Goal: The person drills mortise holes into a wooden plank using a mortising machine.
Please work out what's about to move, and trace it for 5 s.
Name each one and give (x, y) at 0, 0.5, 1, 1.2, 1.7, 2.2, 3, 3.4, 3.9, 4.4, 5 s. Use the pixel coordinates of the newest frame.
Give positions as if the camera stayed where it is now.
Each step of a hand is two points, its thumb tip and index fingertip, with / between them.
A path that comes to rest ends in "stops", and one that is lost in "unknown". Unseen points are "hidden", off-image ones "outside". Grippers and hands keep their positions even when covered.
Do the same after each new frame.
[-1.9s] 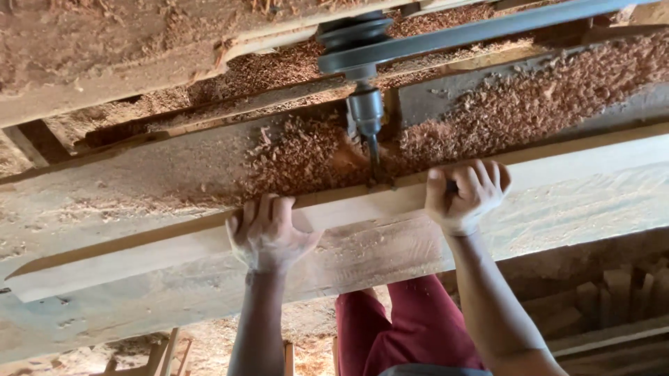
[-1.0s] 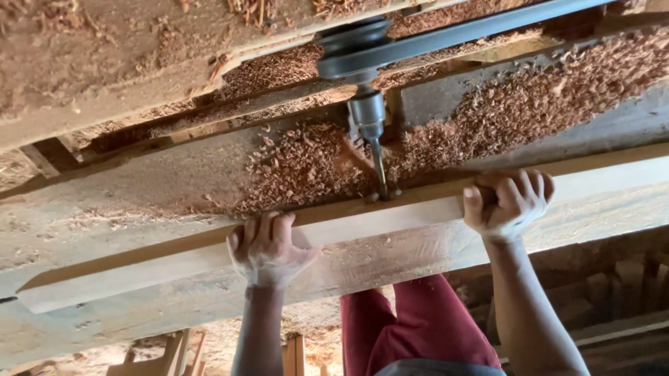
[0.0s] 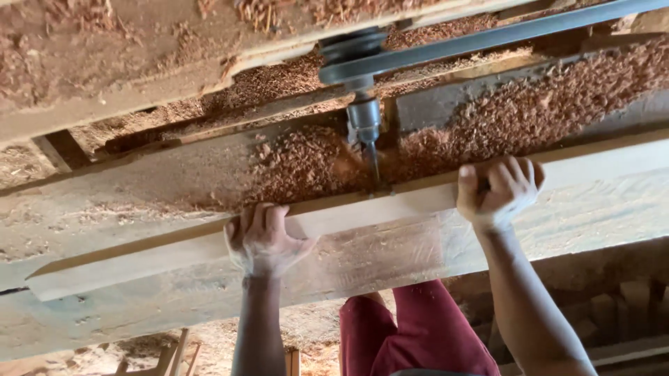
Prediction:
long pale wooden plank: (361, 210) (368, 215) (365, 212) (370, 218) (369, 210) (359, 245) (358, 223) (361, 223) (352, 222) (343, 220) (346, 216)
left hand: (309, 220)/(283, 215) (324, 237)/(291, 231) (316, 208)/(290, 210) (322, 228)/(291, 230) (327, 234)/(291, 227) (432, 253)/(421, 226) (307, 234)/(276, 223) (308, 232)/(277, 225) (304, 241)/(270, 226) (298, 239)/(263, 227) (297, 239)/(262, 225)
right hand: (468, 160)/(481, 181) (461, 163)/(474, 173) (467, 159)/(475, 166) (463, 162)/(475, 171) (464, 169)/(472, 176) (461, 190)/(475, 200) (434, 190)/(443, 195) (436, 187)/(444, 190) (453, 178)/(450, 193) (448, 194)/(445, 187) (445, 193)/(444, 183)

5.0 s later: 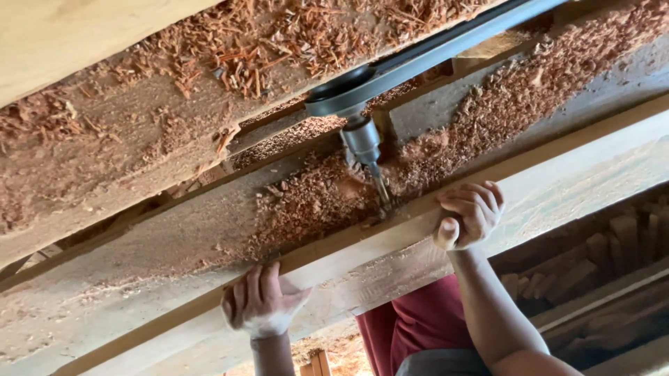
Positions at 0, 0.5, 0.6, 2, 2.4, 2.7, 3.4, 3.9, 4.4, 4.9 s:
left hand: (310, 274)/(271, 265) (310, 267)/(271, 262) (313, 270)/(272, 260) (312, 257)/(272, 263) (318, 261)/(272, 262) (314, 259)/(276, 261) (312, 258)/(278, 265) (325, 269)/(291, 284) (296, 247)/(259, 245) (305, 255)/(279, 268)
right hand: (453, 218)/(448, 202) (456, 220)/(448, 198) (459, 220)/(450, 197) (428, 207)/(442, 186) (430, 196)/(445, 196) (430, 189)/(444, 193) (427, 169)/(444, 178) (423, 188)/(447, 196) (433, 187)/(447, 195) (441, 191)/(452, 202)

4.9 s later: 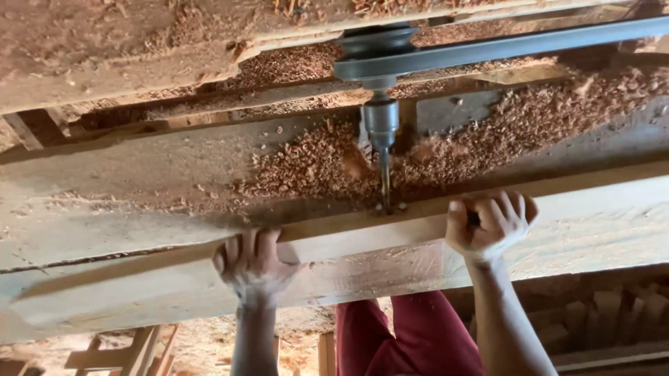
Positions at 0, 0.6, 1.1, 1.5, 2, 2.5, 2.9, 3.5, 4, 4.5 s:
left hand: (300, 231)/(271, 238) (306, 241)/(269, 239) (297, 238)/(258, 225) (306, 260)/(271, 249) (295, 262)/(260, 234) (291, 257)/(256, 236) (298, 253)/(264, 241) (299, 253)/(261, 240) (295, 259)/(258, 240) (292, 250)/(256, 234)
right hand: (457, 196)/(463, 211) (453, 193)/(460, 207) (446, 191)/(454, 208) (445, 206)/(454, 218) (455, 215)/(458, 221) (458, 211)/(468, 228) (459, 207)/(462, 212) (465, 219)/(464, 208) stops

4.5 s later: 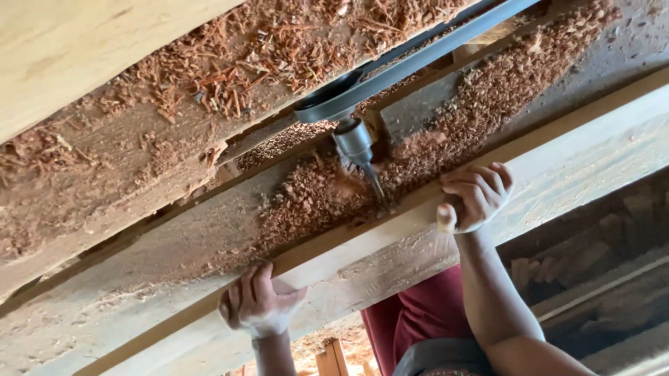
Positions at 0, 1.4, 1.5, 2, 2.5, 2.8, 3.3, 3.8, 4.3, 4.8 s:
left hand: (302, 272)/(265, 266) (303, 261)/(268, 267) (303, 259)/(270, 266) (310, 268)/(277, 260) (312, 268)/(279, 262) (307, 269)/(276, 264) (309, 264)/(277, 263) (309, 261)/(277, 262) (303, 259)/(277, 263) (301, 257)/(276, 262)
right hand: (446, 202)/(448, 186) (421, 195)/(433, 192) (424, 203)/(436, 196) (428, 186)/(444, 196) (426, 183)/(439, 189) (426, 183)/(438, 189) (422, 181)/(435, 189) (427, 180)/(435, 183) stops

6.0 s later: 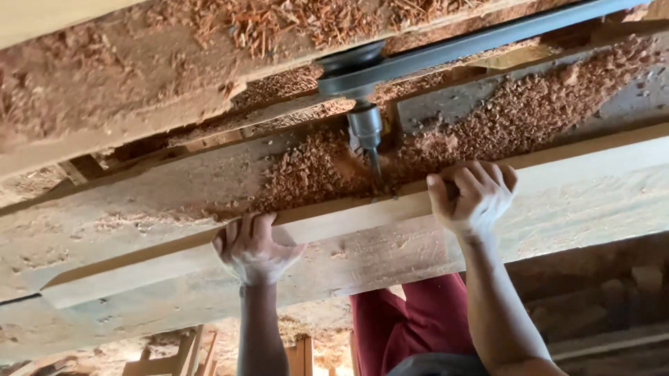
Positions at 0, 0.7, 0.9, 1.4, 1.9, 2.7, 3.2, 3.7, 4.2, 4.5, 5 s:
long pale wooden plank: (355, 216) (352, 224) (353, 219) (356, 225) (358, 221) (357, 219) (350, 203) (358, 226) (361, 219) (357, 220) (353, 223)
left hand: (296, 222)/(272, 222) (299, 234)/(265, 228) (289, 226)/(264, 232) (298, 232)/(265, 231) (302, 229)/(266, 228) (309, 234)/(276, 224) (298, 220)/(259, 219) (306, 239)/(270, 239) (311, 237)/(275, 245) (297, 234)/(263, 235) (300, 236)/(267, 239)
right hand: (433, 172)/(447, 184) (433, 189)/(443, 200) (436, 188)/(445, 203) (435, 181)/(445, 191) (440, 186)/(449, 197) (423, 154)/(436, 169) (426, 155)/(444, 169) (435, 182)/(444, 187) (428, 173)/(446, 184) (441, 189)/(449, 191) (430, 169)/(447, 186)

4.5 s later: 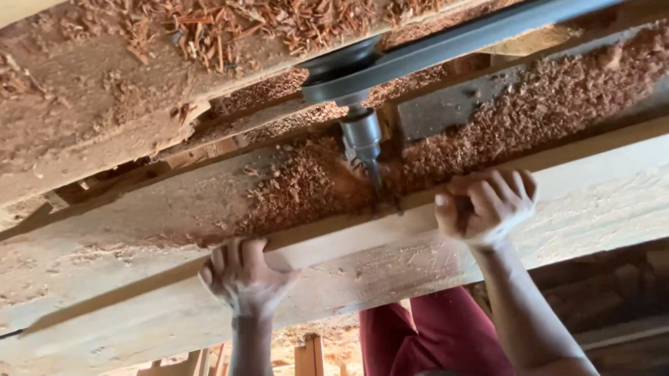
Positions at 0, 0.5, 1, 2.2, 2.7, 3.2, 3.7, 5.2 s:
long pale wooden plank: (358, 234) (353, 237) (355, 230) (339, 228) (328, 234) (284, 256) (285, 273) (386, 230)
left hand: (295, 250)/(259, 253) (298, 253)/(263, 257) (300, 257)/(261, 255) (249, 254)/(208, 262) (257, 254)/(213, 265) (270, 263)/(224, 276) (301, 268)/(278, 265) (304, 250)/(266, 258)
right hand: (445, 197)/(455, 199) (433, 176)/(452, 193) (438, 174)/(450, 190) (436, 213)/(461, 169) (447, 211)/(473, 166) (461, 226)/(493, 173) (484, 210)/(528, 149) (487, 206)/(519, 164)

